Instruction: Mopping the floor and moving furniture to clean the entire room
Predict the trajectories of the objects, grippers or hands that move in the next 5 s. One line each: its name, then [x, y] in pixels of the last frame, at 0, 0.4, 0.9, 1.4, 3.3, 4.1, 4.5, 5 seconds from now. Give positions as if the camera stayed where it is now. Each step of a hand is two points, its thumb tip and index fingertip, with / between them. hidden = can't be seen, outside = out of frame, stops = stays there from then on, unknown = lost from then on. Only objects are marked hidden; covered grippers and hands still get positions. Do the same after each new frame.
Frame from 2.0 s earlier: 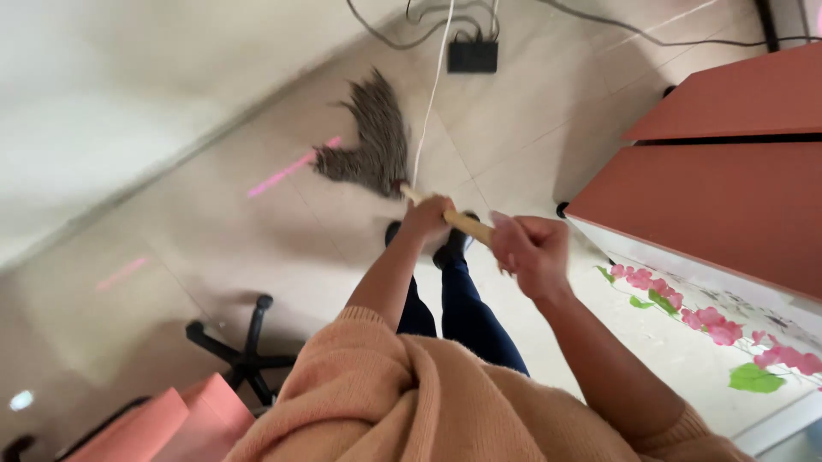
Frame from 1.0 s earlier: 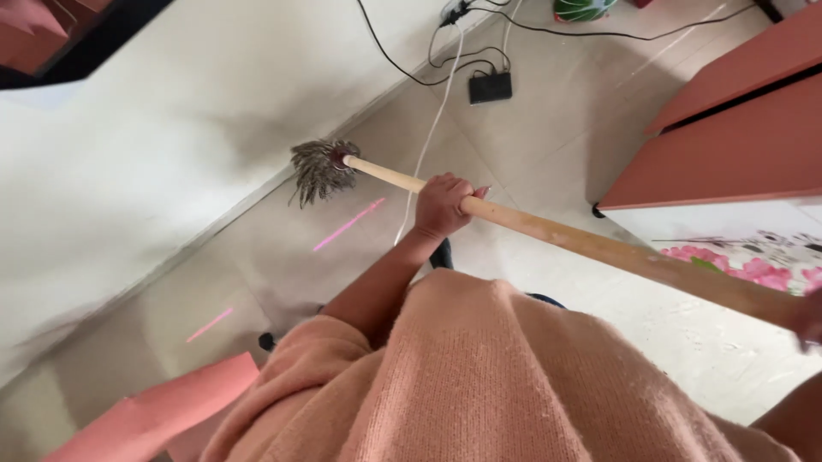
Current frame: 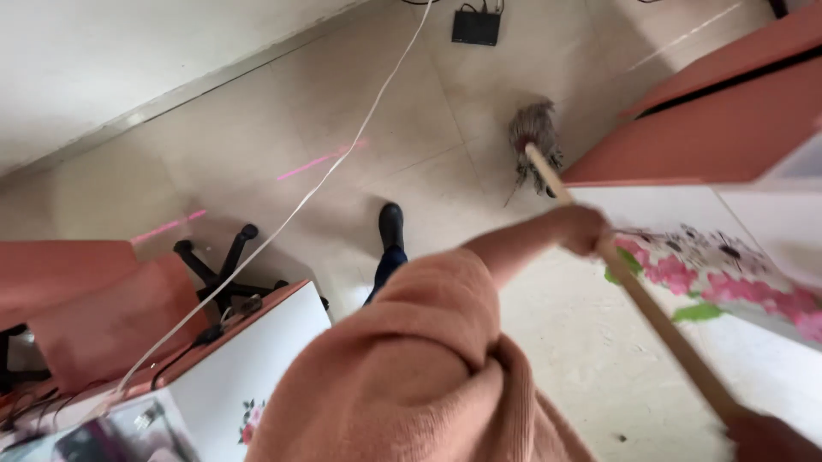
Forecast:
string mop with wooden handle: [560, 193] [486, 186] [363, 126] [364, 150] hidden [503, 188] [551, 77] [556, 59]
left hand: [595, 260]/[593, 255] [520, 241]/[519, 243] [419, 171]/[406, 170] [390, 209]/[394, 199] [554, 96]/[581, 68] [480, 249]/[477, 251] [516, 143]/[519, 141] [502, 151]/[507, 132]
right hand: [688, 425]/[677, 389] [595, 308]/[584, 329] [456, 181]/[458, 189] [436, 208]/[459, 216] [619, 102]/[628, 106] [465, 347]/[456, 351] [525, 184]/[522, 185] [552, 123]/[547, 148]

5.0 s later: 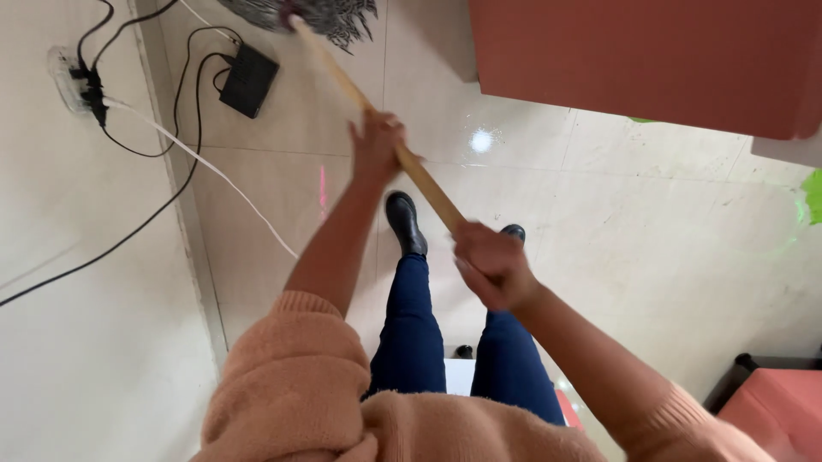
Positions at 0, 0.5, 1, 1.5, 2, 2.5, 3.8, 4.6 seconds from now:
string mop with wooden handle: [347, 87] [480, 194] [449, 15] [453, 13] [454, 172] [317, 257] [676, 257] [595, 332]
left hand: [423, 163]/[403, 142] [515, 280]/[510, 272] [460, 103]/[476, 83] [480, 99]/[471, 79] [521, 228]/[518, 229] [384, 261]/[369, 253] [770, 248]/[768, 242] [600, 304]/[602, 307]
right hand: [458, 257]/[488, 278] [599, 445]/[583, 452] [494, 199]/[502, 235] [495, 187]/[492, 225] [660, 384]/[667, 412] [428, 377]/[451, 385] outside [786, 400]/[816, 394]

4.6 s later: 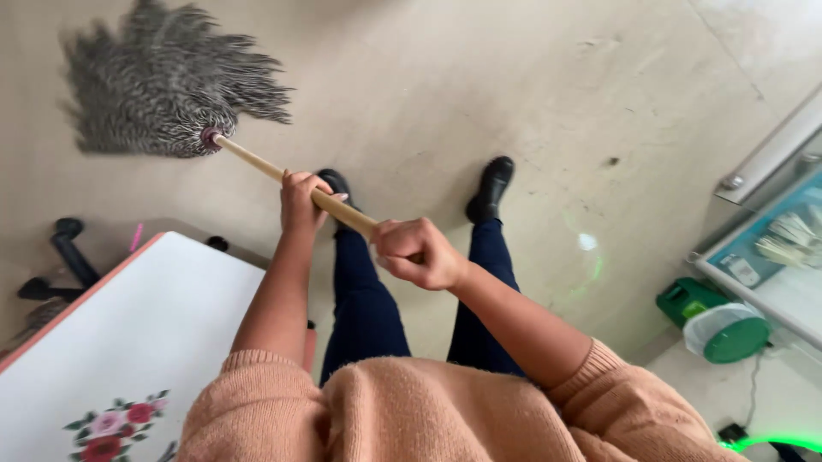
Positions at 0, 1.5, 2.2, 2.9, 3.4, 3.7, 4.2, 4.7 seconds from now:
string mop with wooden handle: [257, 162] [261, 112] [172, 155] [759, 123] [645, 133] [491, 220] [433, 288] [821, 131]
left hand: [336, 197]/[331, 194] [385, 119]/[379, 130] [259, 170]/[224, 147] outside [741, 162]/[741, 169] [547, 199]/[555, 205] [470, 255]/[457, 263] outside
right hand: [377, 261]/[416, 272] [415, 268]/[432, 266] [271, 223]/[298, 216] outside outside [744, 297]/[758, 311] [570, 363]/[597, 349] outside

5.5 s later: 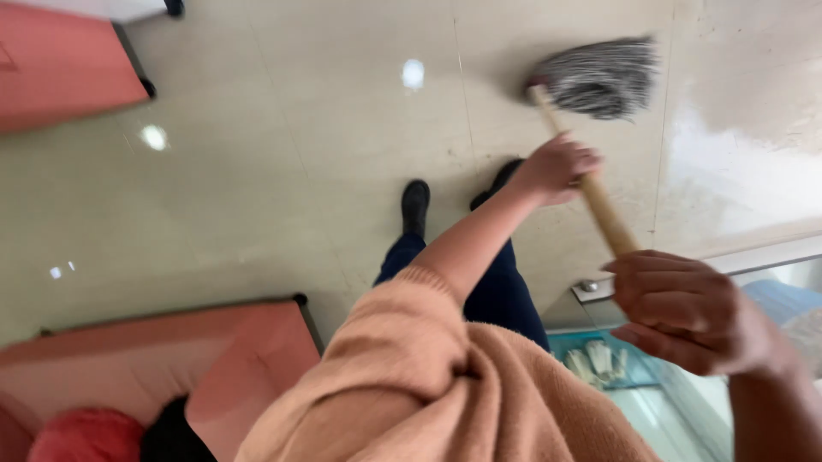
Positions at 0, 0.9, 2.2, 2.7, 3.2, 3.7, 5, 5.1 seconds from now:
string mop with wooden handle: [552, 122] [423, 199] [648, 233] [267, 210] [304, 198] [728, 251] [211, 289] [213, 289]
left hand: [579, 187]/[596, 174] [412, 232]/[427, 207] [653, 265]/[650, 271] [352, 216]/[341, 221] [363, 220]/[355, 198] [748, 313]/[749, 306] [286, 281]/[258, 273] [301, 290]/[262, 277]
right hand: [614, 327]/[629, 325] [406, 353]/[443, 355] outside [316, 331]/[324, 324] [388, 292]/[417, 293] outside [257, 342]/[274, 340] [264, 341]/[282, 339]

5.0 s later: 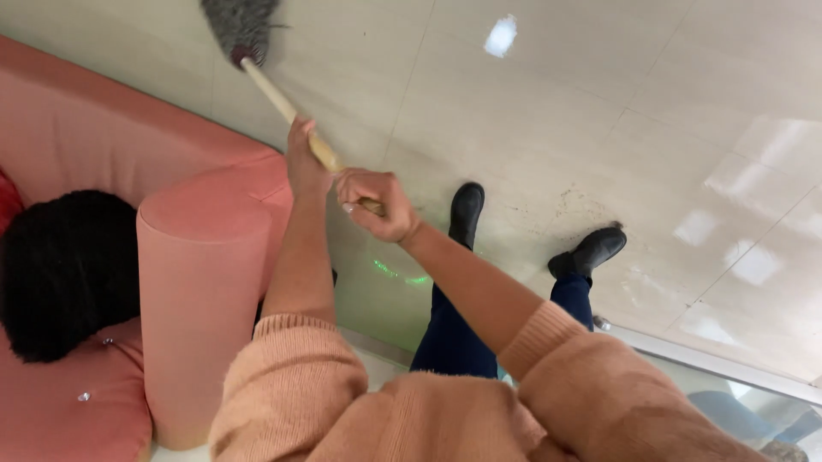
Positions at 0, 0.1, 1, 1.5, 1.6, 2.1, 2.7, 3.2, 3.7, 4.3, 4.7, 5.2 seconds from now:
string mop with wooden handle: [275, 98] [272, 101] outside outside outside outside outside outside outside outside outside outside
left hand: [339, 154]/[315, 122] [345, 176]/[312, 131] [778, 388]/outside outside outside outside [784, 443]/[769, 432] outside outside outside outside outside
right hand: [344, 205]/[358, 217] [345, 210]/[360, 221] outside outside outside outside outside outside outside outside outside outside

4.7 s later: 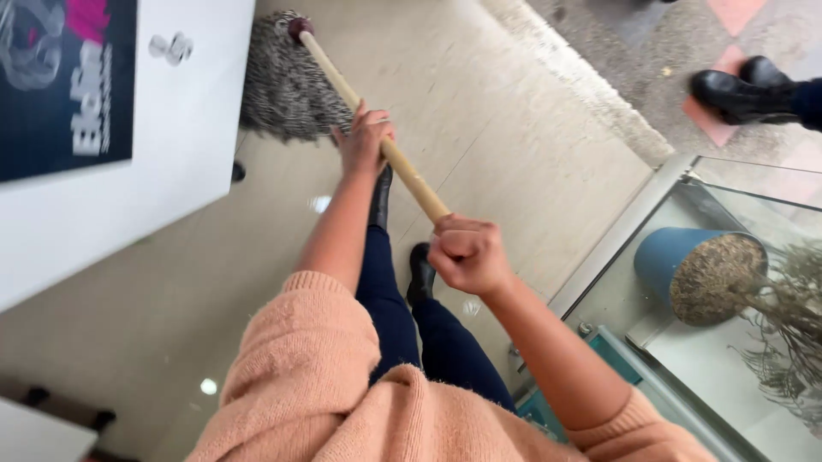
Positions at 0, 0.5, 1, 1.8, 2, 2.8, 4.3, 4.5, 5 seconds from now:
string mop with wooden handle: [337, 80] [481, 28] outside outside outside outside [332, 80] [296, 135] [503, 111]
left hand: [396, 142]/[390, 144] [513, 131]/[544, 122] [567, 29]/outside outside [473, 36]/outside outside [427, 134]/[424, 130] [400, 171]/[385, 174] [615, 140]/[584, 141]
right hand: [435, 241]/[459, 265] [671, 140]/[668, 171] [805, 258]/[807, 251] outside outside outside [543, 98]/[602, 120] [457, 180]/[518, 191] [773, 214]/outside

